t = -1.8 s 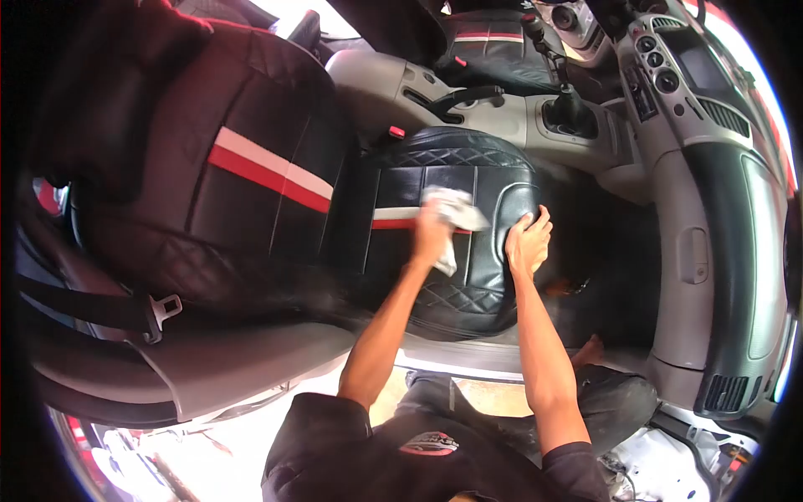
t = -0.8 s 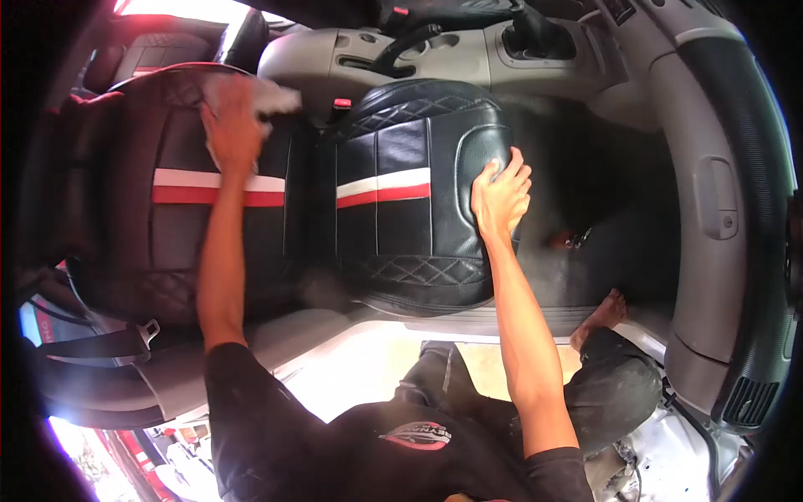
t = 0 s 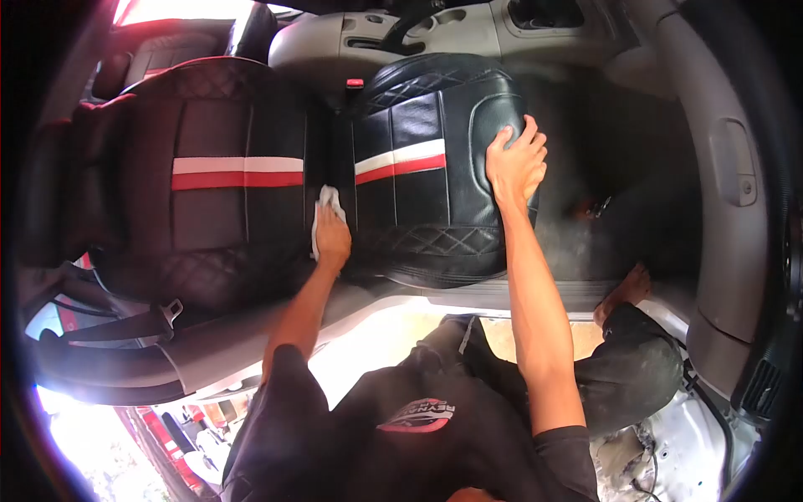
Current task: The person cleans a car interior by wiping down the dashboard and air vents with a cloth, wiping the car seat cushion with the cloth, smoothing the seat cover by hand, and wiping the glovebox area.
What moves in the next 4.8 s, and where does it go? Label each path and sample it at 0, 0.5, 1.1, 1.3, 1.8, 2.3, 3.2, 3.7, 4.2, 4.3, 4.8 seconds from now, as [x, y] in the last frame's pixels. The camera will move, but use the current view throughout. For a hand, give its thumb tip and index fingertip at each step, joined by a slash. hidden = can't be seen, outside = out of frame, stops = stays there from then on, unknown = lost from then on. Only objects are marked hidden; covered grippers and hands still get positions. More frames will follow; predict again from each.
white cloth: [327, 216] [444, 221] [465, 268] [388, 242] [436, 258] [373, 267] [413, 271] [385, 182] [354, 117] [351, 118] [356, 110]
left hand: [342, 226]/[331, 211] [465, 247]/[475, 206] [494, 293]/[484, 248] [400, 252]/[372, 228] [466, 275]/[436, 240] [370, 263]/[360, 266] [373, 262]/[395, 248] [402, 181]/[390, 156] [365, 108]/[357, 99] [360, 111]/[356, 100] [373, 106]/[360, 91]

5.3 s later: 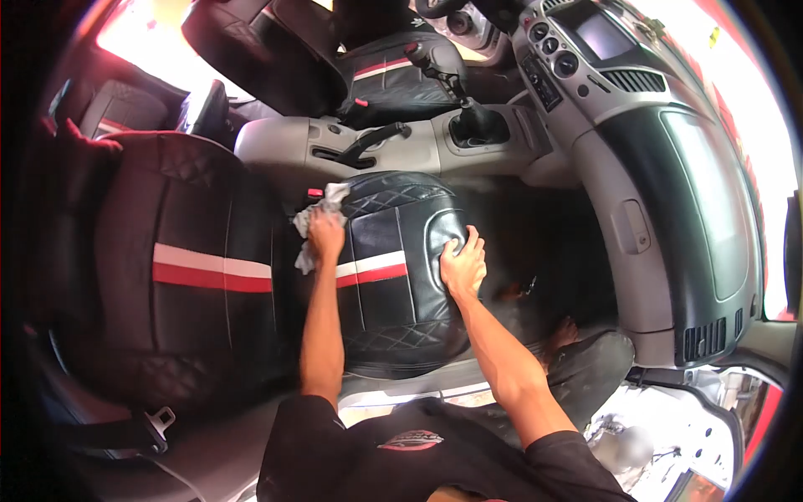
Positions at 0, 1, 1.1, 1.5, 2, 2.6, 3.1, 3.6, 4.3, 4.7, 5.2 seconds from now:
white cloth: [320, 220] [418, 188] [421, 210] [304, 260] [322, 264] stops
left hand: [333, 214]/[322, 207] [442, 199]/[441, 181] [441, 226]/[446, 203] [321, 257]/[303, 242] [346, 268]/[341, 258] [404, 305]/[400, 302] stops

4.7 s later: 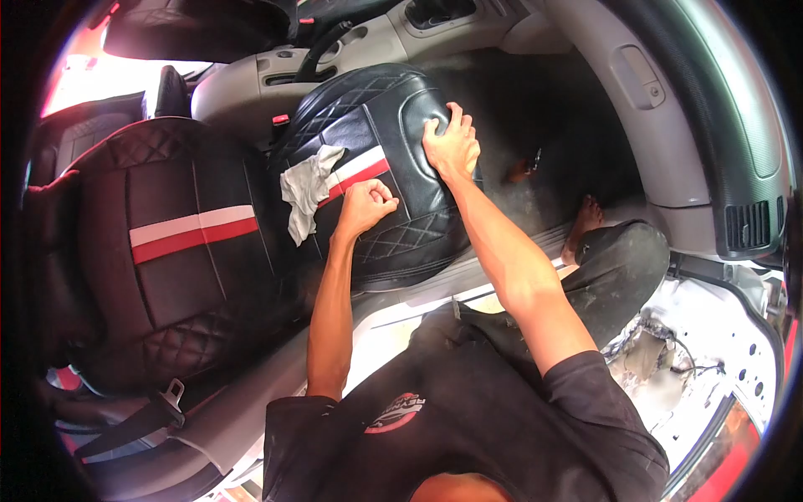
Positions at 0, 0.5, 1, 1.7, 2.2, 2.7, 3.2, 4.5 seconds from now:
left hand: [393, 202]/[386, 203] [392, 204]/[385, 203] [393, 202]/[385, 202] [362, 191]/[366, 195] [383, 215]/[386, 216] [453, 252]/[437, 216] [339, 239]/[330, 229] [322, 246]/[295, 230]

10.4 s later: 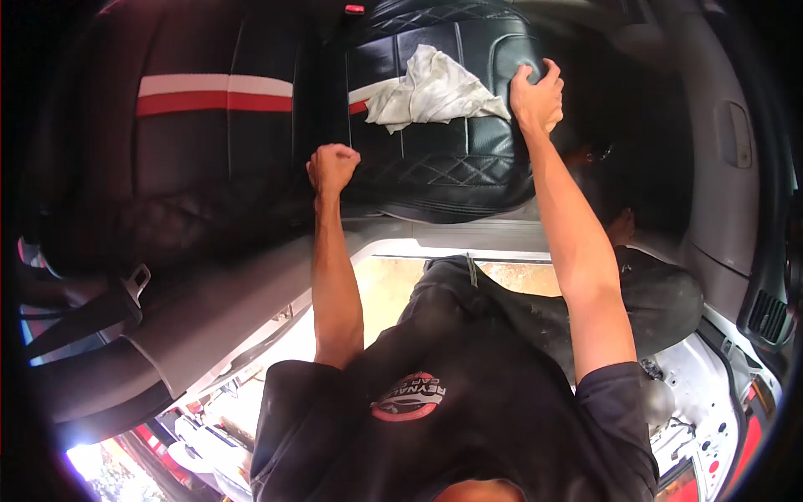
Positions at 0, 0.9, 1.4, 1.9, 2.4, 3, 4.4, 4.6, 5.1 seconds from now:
white cloth: [433, 92] [433, 92] [433, 92] [433, 92] [438, 90] [385, 49] [337, 60] [342, 70] [353, 81]
left hand: [357, 156]/[352, 155] [375, 151]/[371, 149] [367, 149]/[365, 147] [351, 151]/[348, 150] [422, 87]/[405, 91] [404, 43]/[381, 29] [353, 40]/[333, 34] [363, 61]/[340, 46] [390, 75]/[380, 51]

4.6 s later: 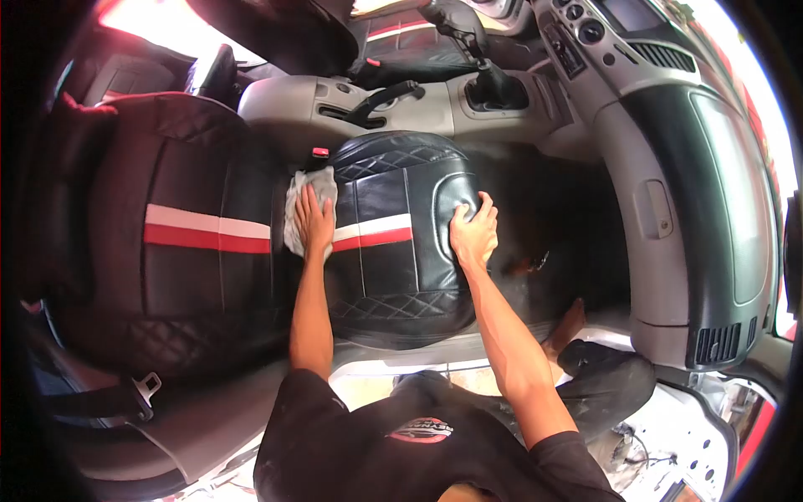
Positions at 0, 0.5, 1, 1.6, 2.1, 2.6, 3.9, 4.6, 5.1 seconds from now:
white cloth: [311, 208] [319, 220] [314, 256] [323, 247] [329, 236] [427, 280] [432, 305] [362, 257] [368, 241]
left hand: [329, 203]/[309, 187] [352, 217]/[343, 195] [345, 249]/[327, 228] [351, 243]/[333, 224] [350, 227]/[340, 207] [395, 280]/[433, 275] [408, 321]/[421, 308] [385, 274]/[371, 239] [390, 262]/[378, 227]
right hand: [465, 204]/[484, 194] [465, 210]/[484, 198] [462, 242]/[493, 225] [504, 300]/[498, 315] [585, 322]/[584, 320] [433, 320]/[490, 274] [348, 406]/[349, 362] [674, 378]/[667, 365] [632, 342]/[624, 334]

